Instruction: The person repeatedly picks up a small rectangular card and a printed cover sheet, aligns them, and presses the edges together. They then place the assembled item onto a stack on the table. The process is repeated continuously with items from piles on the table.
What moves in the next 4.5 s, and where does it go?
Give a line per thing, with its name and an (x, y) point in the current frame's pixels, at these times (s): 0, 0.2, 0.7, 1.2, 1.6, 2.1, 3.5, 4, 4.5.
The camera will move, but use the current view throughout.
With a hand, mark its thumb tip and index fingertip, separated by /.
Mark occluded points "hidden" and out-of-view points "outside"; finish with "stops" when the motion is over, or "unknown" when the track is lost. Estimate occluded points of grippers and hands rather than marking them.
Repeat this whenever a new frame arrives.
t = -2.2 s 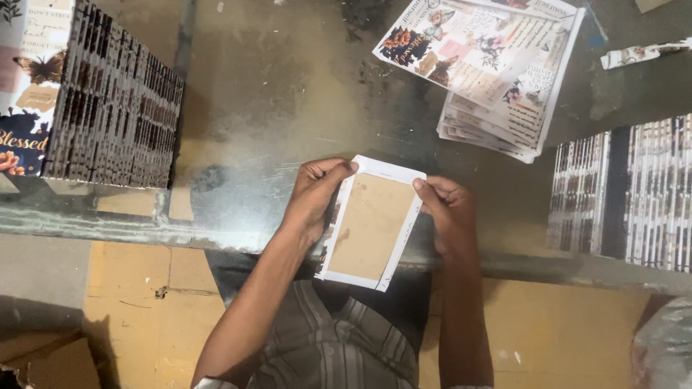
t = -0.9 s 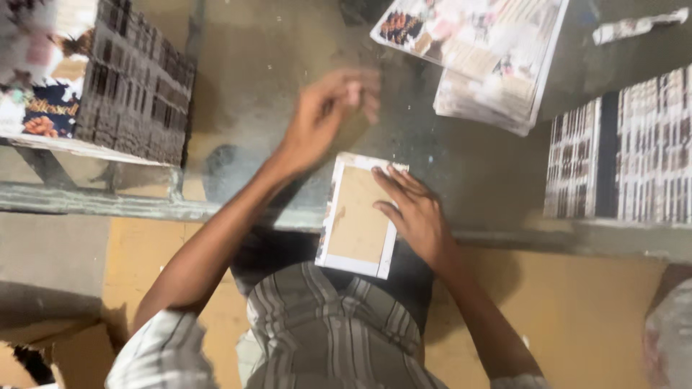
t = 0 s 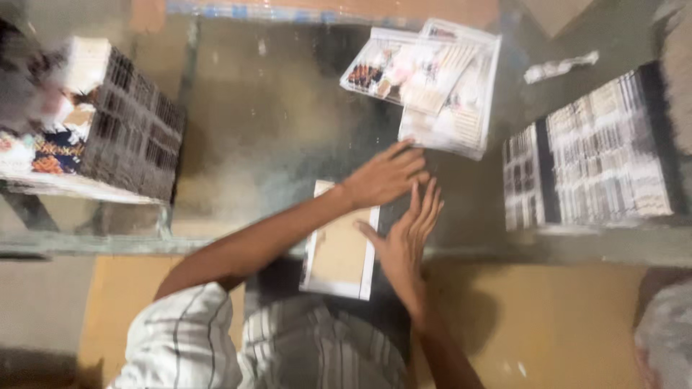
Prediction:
cardboard card with floral printed cover: (342, 241) (343, 234) (343, 235) (398, 169) (377, 198) (353, 206) (341, 202) (349, 203) (348, 209)
left hand: (413, 182)/(427, 167) (411, 171)/(418, 157) (375, 201)/(359, 198) (353, 194)/(362, 190) (306, 176)/(300, 145) (322, 150)/(341, 164) (324, 152)/(330, 153) (320, 169)/(333, 158) (334, 192)/(348, 152)
right hand: (353, 218)/(421, 177) (348, 228)/(410, 179) (356, 259)/(413, 200) (449, 180)/(439, 173) (395, 196)/(400, 183) (380, 197)/(378, 190) (391, 172)/(385, 168) (388, 170)/(386, 164) (376, 174)/(379, 172)

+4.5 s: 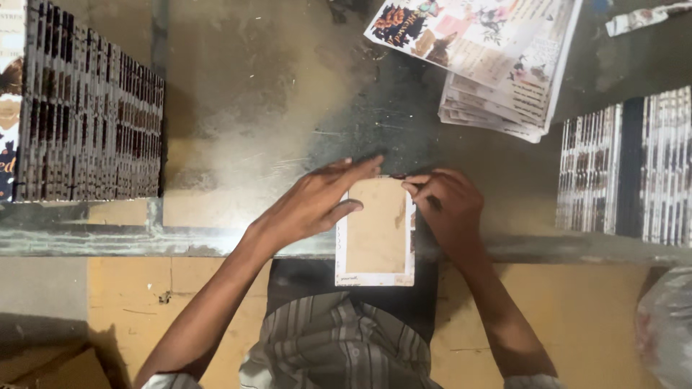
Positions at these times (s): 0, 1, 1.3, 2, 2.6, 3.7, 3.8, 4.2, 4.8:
cardboard card with floral printed cover: (375, 229) (372, 229) (367, 230) (364, 223) (370, 231) outside outside outside outside
left hand: (359, 210)/(377, 161) (362, 86)/(361, 66) (404, 176)/(418, 159) (426, 131)/(433, 111) (397, 245)/(395, 183) (42, 183)/outside (60, 183)/outside (34, 178)/outside (4, 178)/outside
right hand: (407, 185)/(411, 184) (386, 222)/(390, 191) (384, 222)/(397, 197) (373, 228)/(441, 170) (382, 242)/(431, 193) (408, 216)/(419, 210) (412, 214)/(429, 204) (432, 206)/(444, 204) (442, 205)/(450, 210)

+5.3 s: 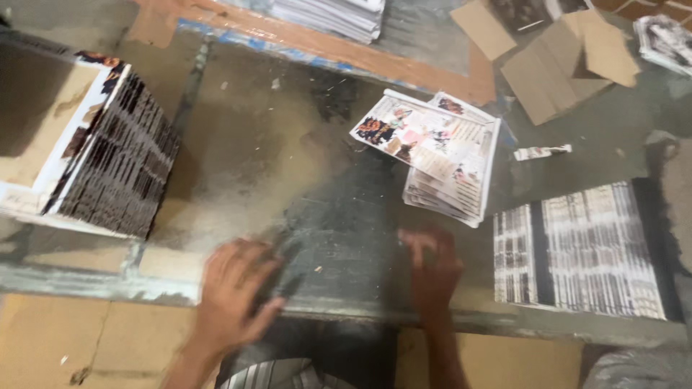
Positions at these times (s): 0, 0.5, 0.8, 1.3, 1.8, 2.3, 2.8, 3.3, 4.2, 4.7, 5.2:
cardboard card with floral printed cover: (422, 138) (399, 151) (378, 321) (355, 304) (353, 269) (351, 263) (349, 263) (348, 279) (382, 316) (350, 321) (361, 265)
left hand: (281, 297)/(273, 258) (289, 291)/(289, 252) (354, 280)/(373, 199) (326, 298)/(350, 283) (323, 259)/(341, 233) (318, 259)/(335, 241) (313, 261)/(315, 252) (299, 282)/(279, 236) (334, 274)/(342, 237) (318, 292)/(345, 276) (319, 236)/(321, 232)
right hand: (411, 239)/(418, 234) (422, 168)/(424, 157) (420, 272)/(421, 248) (381, 284)/(378, 262) (375, 253)/(375, 238) (363, 266)/(367, 246) (352, 288)/(396, 236) (351, 298)/(405, 250) (380, 307)/(377, 289) (389, 309)/(390, 288) (395, 248)/(400, 235)

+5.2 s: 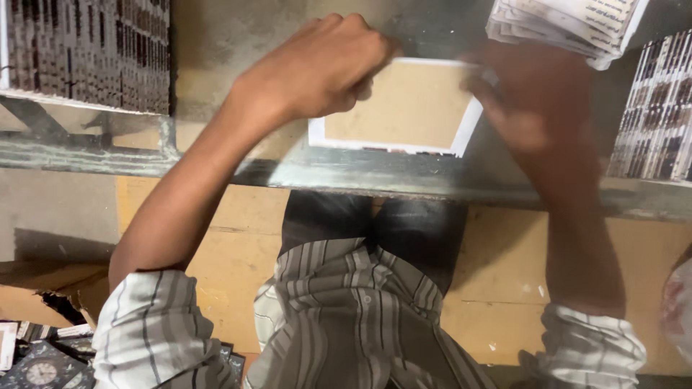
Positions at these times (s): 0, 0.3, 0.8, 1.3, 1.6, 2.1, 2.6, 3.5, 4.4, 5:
cardboard card with floral printed cover: (397, 106) (393, 96) (396, 87) (394, 74) (387, 88) (399, 91) (407, 101) (397, 146) (384, 150) (384, 148)
left hand: (350, 81)/(352, 76) (371, 53)/(368, 46) (358, 86)/(377, 61) (357, 73)/(376, 50) (418, 121)/(406, 39) (375, 73)/(362, 27) (369, 131)/(378, 132) (362, 62)/(380, 98) (367, 121)/(389, 80) outside
right hand: (458, 87)/(468, 65) (453, 71)/(455, 60) (424, 88)/(421, 37) (405, 101)/(441, 30) (416, 119)/(470, 52) (383, 146)/(432, 66) (426, 138)/(437, 91) (452, 84)/(437, 95) (419, 118)/(421, 89) (409, 141)/(406, 105)

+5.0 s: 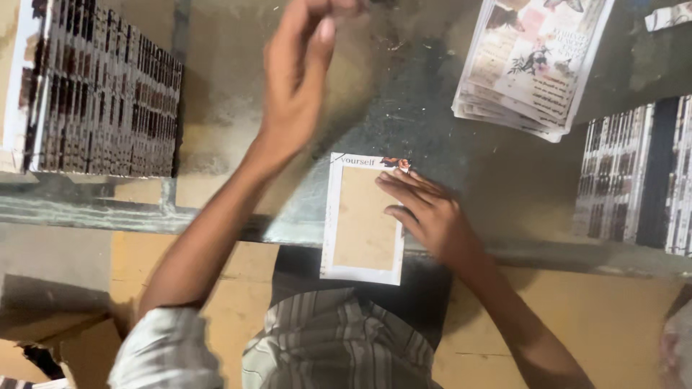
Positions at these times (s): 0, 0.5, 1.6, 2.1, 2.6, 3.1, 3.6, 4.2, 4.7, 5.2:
cardboard card with floral printed cover: (365, 218) (362, 223) (403, 48) (377, 192) (368, 185) (363, 193) (367, 201) (361, 212) (361, 206) (362, 212)
left hand: (345, 64)/(356, 49) (434, 93)/(443, 59) (338, 153)/(343, 158) (370, 175)/(375, 177) (339, 119)/(352, 144) (342, 120)/(345, 150) (353, 145)/(356, 143) (355, 189)/(373, 154) (353, 183)/(360, 172) (420, 124)/(429, 101)
right hand: (387, 213)/(384, 182) (385, 211)/(458, 168) (462, 194)/(489, 148) (428, 167)/(423, 146) (432, 133)/(407, 139) (417, 146)/(403, 147) (408, 166)/(407, 153) (380, 216)/(393, 150) (377, 206)/(386, 160) (382, 207)/(389, 168)

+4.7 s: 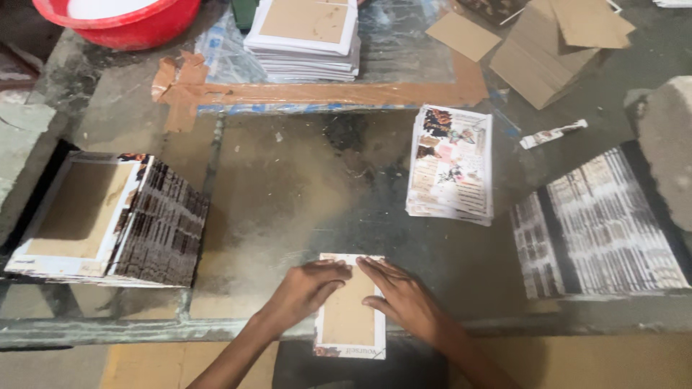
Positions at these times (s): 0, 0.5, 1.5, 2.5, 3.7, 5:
cardboard card with floral printed cover: (351, 306) (353, 311) (362, 317) (366, 277) (123, 174) (123, 174)
left hand: (339, 285)/(345, 275) (383, 230)/(386, 212) (412, 255)/(429, 239) (357, 270)/(352, 264) (324, 303)/(318, 277) (314, 301)/(310, 285)
right hand: (363, 303)/(363, 261) (367, 302)/(366, 268) (370, 308)/(420, 249) (387, 329)/(439, 284) (423, 195)/(428, 183) (412, 184)/(418, 179)

